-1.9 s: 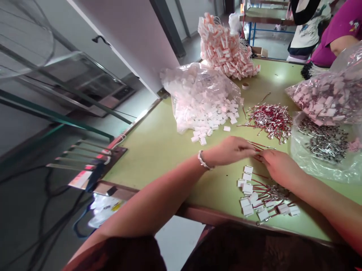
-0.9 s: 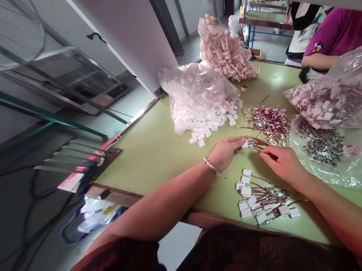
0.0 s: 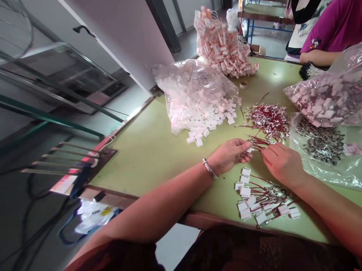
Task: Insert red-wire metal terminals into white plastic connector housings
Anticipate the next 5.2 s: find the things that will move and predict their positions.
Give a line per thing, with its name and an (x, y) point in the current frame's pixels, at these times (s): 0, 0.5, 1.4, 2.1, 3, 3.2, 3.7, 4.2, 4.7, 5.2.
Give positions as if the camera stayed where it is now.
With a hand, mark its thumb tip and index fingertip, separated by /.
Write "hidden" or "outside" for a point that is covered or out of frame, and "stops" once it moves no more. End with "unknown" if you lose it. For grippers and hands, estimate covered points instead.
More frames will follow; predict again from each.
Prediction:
white connector housing: (249, 150) (247, 156) (244, 167) (246, 165) (246, 165) hidden hidden hidden hidden hidden
red wire with metal terminals: (260, 149) (258, 154) (252, 171) (260, 174) hidden hidden hidden hidden hidden hidden
white connector housing: hidden hidden hidden (216, 139) (252, 153) (251, 159) (246, 163) stops
red wire with metal terminals: hidden hidden hidden (260, 146) (258, 153) (256, 159) (259, 173) stops
white connector housing: hidden hidden hidden hidden hidden hidden hidden (234, 137) (246, 143) (248, 146)
left hand: (252, 143)/(248, 148) (259, 154)/(254, 155) (209, 135)/(195, 144) (217, 140)/(218, 140) (253, 150)/(250, 151) (255, 155)/(252, 158) (230, 130)/(230, 128) (235, 138)/(233, 133) (244, 142)/(243, 141) (247, 145)/(246, 144)
right hand: (266, 152)/(266, 160) (262, 158)/(263, 164) (255, 166)/(256, 169) (266, 147)/(265, 151) (263, 154)/(261, 158) (258, 161)/(256, 165) (260, 150)/(258, 153) (264, 145)/(263, 149) (262, 151)/(263, 157) (261, 155)/(263, 163)

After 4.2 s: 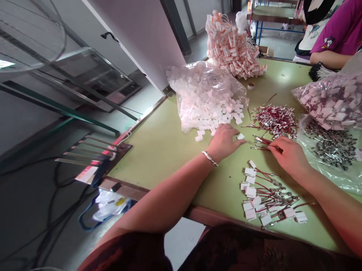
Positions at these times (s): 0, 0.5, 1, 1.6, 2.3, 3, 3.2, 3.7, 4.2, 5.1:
white connector housing: (240, 137) (252, 144) (255, 146) (254, 151) (255, 160) stops
red wire with metal terminals: (265, 148) (265, 149) (264, 154) (263, 159) (263, 163) (267, 169) (267, 169) hidden hidden hidden
white connector housing: hidden hidden hidden hidden (239, 145) (238, 138) (245, 148) (249, 144) (252, 152) (254, 152)
red wire with metal terminals: hidden hidden hidden hidden hidden (268, 143) (271, 143) (265, 149) (266, 151) (263, 151)
left hand: (242, 138)/(240, 133) (251, 142)/(250, 142) (253, 146)/(253, 145) (257, 154)/(255, 150) (237, 134)/(230, 135) (237, 140)/(237, 138) (247, 151)/(247, 149) (254, 149)/(254, 143) (255, 157)/(258, 152) (258, 158)/(262, 152)
right hand: (271, 146)/(270, 151) (269, 152)/(269, 158) (267, 155)/(269, 164) (266, 160)/(269, 168) (260, 167)/(262, 171) (271, 146)/(270, 148) (274, 147)/(273, 148) (270, 152)/(268, 157) (271, 153)/(267, 157) (268, 154)/(264, 157)

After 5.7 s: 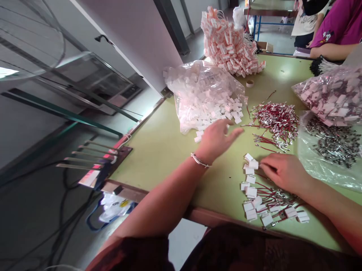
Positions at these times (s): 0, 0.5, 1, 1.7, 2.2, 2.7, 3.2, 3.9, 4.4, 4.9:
white connector housing: hidden (227, 129) (251, 145) (255, 146) (258, 153) (250, 170) hidden hidden hidden hidden
red wire with metal terminals: hidden (264, 148) (264, 149) (265, 149) (264, 154) (260, 171) hidden hidden hidden hidden
white connector housing: hidden hidden hidden hidden hidden hidden (244, 135) (251, 145) (258, 156) (255, 165)
red wire with metal terminals: hidden hidden hidden hidden hidden hidden (269, 142) (266, 146) (263, 155) (267, 171)
left hand: (242, 135)/(236, 129) (228, 131)/(229, 128) (252, 142)/(255, 143) (255, 148)/(258, 144) (259, 155)/(261, 153) (239, 136)/(240, 131) (243, 135)/(246, 131) (253, 142)/(255, 142) (260, 154)/(261, 156) (238, 128)/(236, 126)
right hand: (262, 166)/(261, 168) (268, 150)/(269, 152) (267, 152)/(264, 154) (270, 152)/(264, 153) (268, 157)/(265, 161) (265, 163)/(265, 169) (273, 141)/(270, 144) (273, 149)/(270, 153) (266, 156)/(265, 161) (267, 148)/(266, 151)

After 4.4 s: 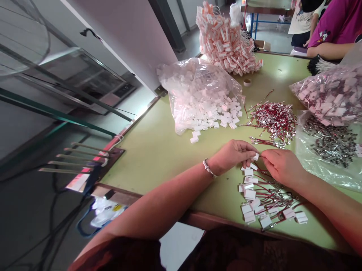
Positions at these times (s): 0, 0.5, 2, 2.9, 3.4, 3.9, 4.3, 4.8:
white connector housing: (255, 157) (252, 166) hidden hidden hidden hidden hidden hidden
red wire with metal terminals: (261, 155) (265, 172) hidden hidden hidden hidden hidden hidden
white connector housing: hidden hidden (249, 144) (256, 154) (253, 167) hidden hidden hidden
red wire with metal terminals: hidden (261, 142) (260, 152) (263, 158) (260, 169) hidden hidden hidden
white connector housing: hidden hidden (193, 139) (193, 139) (209, 139) (224, 138) (237, 138) (248, 145)
red wire with metal terminals: hidden hidden hidden hidden hidden (265, 143) (261, 150) (259, 153)
left hand: (258, 155)/(258, 156) (235, 128)/(233, 125) (251, 145)/(252, 141) (258, 156)/(259, 155) (205, 132)/(200, 129) unknown
right hand: (264, 157)/(262, 162) (265, 148)/(264, 151) (265, 155)/(268, 164) (262, 160)/(264, 169) (261, 163)/(260, 167) (269, 145)/(269, 147) (264, 153)/(265, 157) (263, 156)/(264, 162)

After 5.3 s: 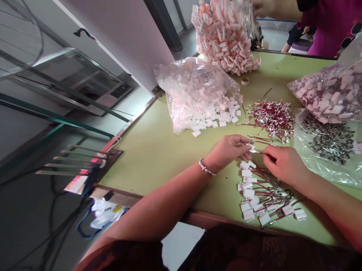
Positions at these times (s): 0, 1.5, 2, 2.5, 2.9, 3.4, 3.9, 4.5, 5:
white connector housing: hidden (227, 132) (245, 146) (252, 151) (252, 154) (250, 157) hidden hidden hidden
red wire with metal terminals: hidden (261, 146) (257, 154) (258, 152) (260, 154) (259, 160) hidden hidden hidden
white connector housing: hidden (235, 130) (235, 130) (235, 130) (235, 130) (236, 132) (238, 134) (241, 139) (247, 144)
red wire with metal terminals: hidden hidden hidden hidden hidden hidden (256, 142) (257, 148) (258, 152)
left hand: (252, 148)/(254, 145) (229, 135)/(233, 130) (248, 141)/(248, 142) (255, 149)/(251, 149) (257, 154)/(251, 152) (251, 145)/(245, 142) (238, 135)/(242, 134) (243, 136)/(245, 137) (249, 139)/(251, 140)
right hand: (265, 154)/(265, 161) (265, 150)/(265, 153) (261, 155)/(263, 161) (265, 153)/(265, 159) (262, 156)/(262, 162) (258, 163)/(259, 168) (266, 143)/(266, 147) (262, 152)/(263, 157) (259, 154)/(262, 165)

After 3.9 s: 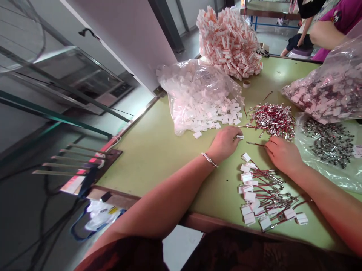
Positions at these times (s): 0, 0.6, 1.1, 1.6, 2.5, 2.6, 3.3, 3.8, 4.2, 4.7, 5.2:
white connector housing: (240, 136) (243, 141) (250, 146) (251, 147) (253, 158) (250, 167) hidden hidden hidden hidden hidden
red wire with metal terminals: (258, 145) (259, 150) (260, 154) (261, 154) (261, 160) (259, 168) hidden hidden hidden hidden hidden
white connector housing: hidden hidden hidden hidden hidden hidden (243, 139) (245, 144) (246, 147) (253, 151) (252, 170)
red wire with metal terminals: hidden (261, 145) (261, 145) (261, 145) (261, 145) (261, 145) (263, 146) (261, 149) (262, 151) (262, 153) (264, 174)
left hand: (240, 137)/(244, 136) (246, 138)/(247, 139) (251, 142)/(254, 142) (252, 146)/(251, 142) (247, 141)/(248, 139) (228, 126)/(231, 126) (243, 142)/(244, 137) (245, 147)/(249, 142) (247, 149)/(251, 147) (255, 155)/(257, 151) (254, 170)/(258, 171)
right hand: (268, 146)/(268, 150) (264, 154)/(265, 160) (261, 157)/(264, 168) (262, 159)/(265, 168) (259, 163)/(264, 172) (259, 164)/(261, 171) (268, 151)/(266, 152) (268, 153)/(261, 153) (268, 154)/(262, 156) (263, 156)/(261, 159) (264, 159)/(269, 167)

